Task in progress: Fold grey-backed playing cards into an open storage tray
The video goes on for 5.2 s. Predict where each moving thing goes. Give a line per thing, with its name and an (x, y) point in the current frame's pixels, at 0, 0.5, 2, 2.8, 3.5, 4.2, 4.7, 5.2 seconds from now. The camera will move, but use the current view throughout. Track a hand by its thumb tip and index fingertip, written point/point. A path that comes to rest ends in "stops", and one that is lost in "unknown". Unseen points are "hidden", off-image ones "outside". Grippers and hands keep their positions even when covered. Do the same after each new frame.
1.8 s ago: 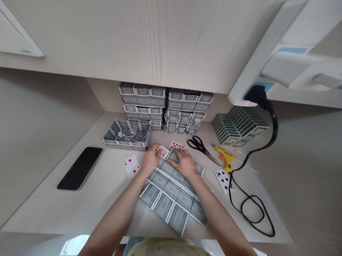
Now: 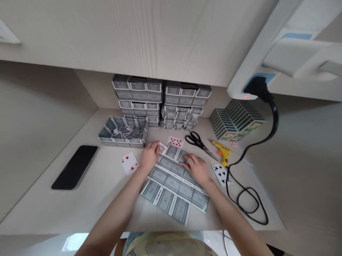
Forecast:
left hand: (159, 147)/(160, 142) (159, 147)/(160, 143) (158, 147)/(159, 143) (158, 147)/(159, 143) (157, 147)/(159, 143) (157, 147)/(158, 143) (161, 148)/(158, 143) (164, 150)/(160, 149)
right hand: (182, 165)/(184, 158) (188, 169)/(194, 173) (194, 171)/(198, 175) (180, 163)/(184, 167) (182, 176)/(180, 166) (182, 172)/(180, 163) (177, 160)/(177, 150) (170, 155)/(173, 146)

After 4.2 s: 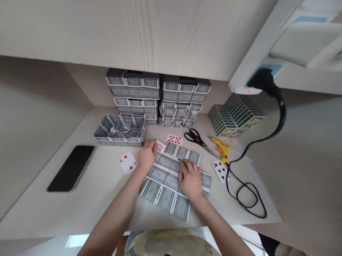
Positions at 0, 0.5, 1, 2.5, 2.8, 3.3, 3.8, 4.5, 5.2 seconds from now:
left hand: (156, 145)/(157, 141) (160, 146)/(157, 141) (163, 148)/(159, 148) (164, 152)/(161, 155) (162, 152)/(163, 154) (161, 155)/(165, 154) (162, 156)/(165, 155) (162, 148)/(165, 149) (160, 151)/(166, 146)
right hand: (182, 170)/(180, 161) (176, 158)/(176, 148) (169, 153)/(172, 144) (174, 148)/(173, 147) (172, 148)/(169, 148) (171, 149)/(166, 150) (170, 150)/(166, 151) (171, 152)/(168, 147) (174, 150)/(168, 148)

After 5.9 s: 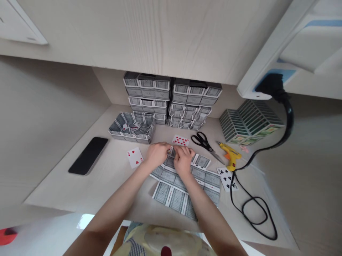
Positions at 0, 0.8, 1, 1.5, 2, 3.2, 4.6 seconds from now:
grey-backed playing card sheet (unfinished tray): (182, 182) (183, 183) (183, 180) (184, 179) (175, 178) stops
left hand: (165, 151)/(169, 150) (163, 150)/(166, 147) (161, 149)/(162, 143) (176, 169)/(182, 165) (162, 167)/(169, 161) (167, 169)/(176, 159) (156, 153)/(150, 144)
right hand: (177, 151)/(173, 148) (176, 155)/(175, 142) (178, 154)/(177, 143) (188, 169)/(185, 164) (176, 168)/(173, 163) (186, 169)/(183, 159) (184, 162)/(180, 153)

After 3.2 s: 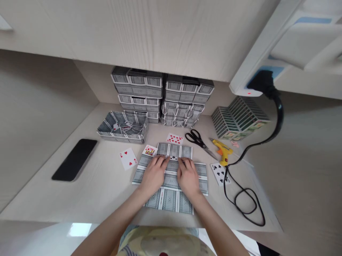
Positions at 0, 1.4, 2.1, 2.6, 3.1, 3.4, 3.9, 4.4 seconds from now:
grey-backed playing card sheet (unfinished tray): (171, 176) (171, 176) (172, 180) (174, 182) stops
left hand: (162, 168)/(171, 158) (150, 153)/(144, 144) (153, 148)/(152, 148) (154, 151)/(156, 147) (153, 155)/(159, 146) (157, 156)/(164, 146) (158, 151)/(156, 147) (154, 154)/(157, 155)
right hand: (181, 168)/(177, 158) (179, 160)/(174, 152) (164, 155)/(165, 142) (168, 152)/(168, 147) (168, 149)/(165, 149) (169, 150)/(164, 149) stops

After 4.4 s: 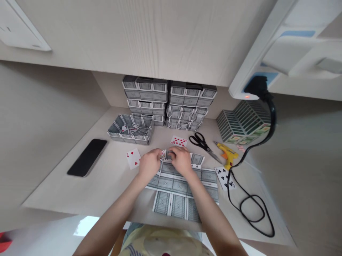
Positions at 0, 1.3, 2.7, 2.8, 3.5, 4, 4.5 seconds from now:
left hand: (159, 155)/(161, 156) (161, 157)/(163, 156) (161, 158)/(162, 157) (161, 158)/(161, 156) (158, 161)/(162, 159) (160, 160)/(163, 158) (162, 163)/(166, 158)
right hand: (171, 153)/(168, 153) (171, 154)/(168, 155) (170, 158)/(166, 157) stops

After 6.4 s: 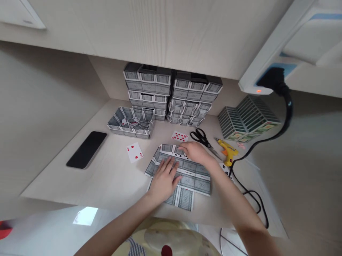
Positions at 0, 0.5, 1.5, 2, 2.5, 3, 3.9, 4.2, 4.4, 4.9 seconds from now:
grey-backed playing card sheet (unfinished tray): (176, 176) (176, 175) (176, 175) (175, 175) (168, 175) (177, 172) (175, 172) (171, 175) (169, 174) (169, 172)
ten of hearts playing card: (180, 137) (180, 137) (180, 137) (180, 137) (180, 137) (180, 137) (180, 137) (179, 136) (176, 138) (192, 134)
left hand: (180, 178)/(180, 165) (180, 176)/(180, 164) (179, 175)/(179, 163) (174, 175)/(179, 170) (155, 151)/(160, 144) (158, 155)/(159, 144) (163, 151)/(165, 150) (153, 155)/(156, 153) (149, 157)/(151, 155) (170, 153)/(172, 144)
right hand: (179, 149)/(180, 151) (180, 152)/(174, 150) (181, 156)/(182, 156) (177, 155)/(177, 155) (179, 155)/(177, 155) (183, 156)/(187, 147) (183, 146)/(181, 147) (181, 141)/(181, 134) (178, 141)/(180, 136) (192, 134)/(191, 134)

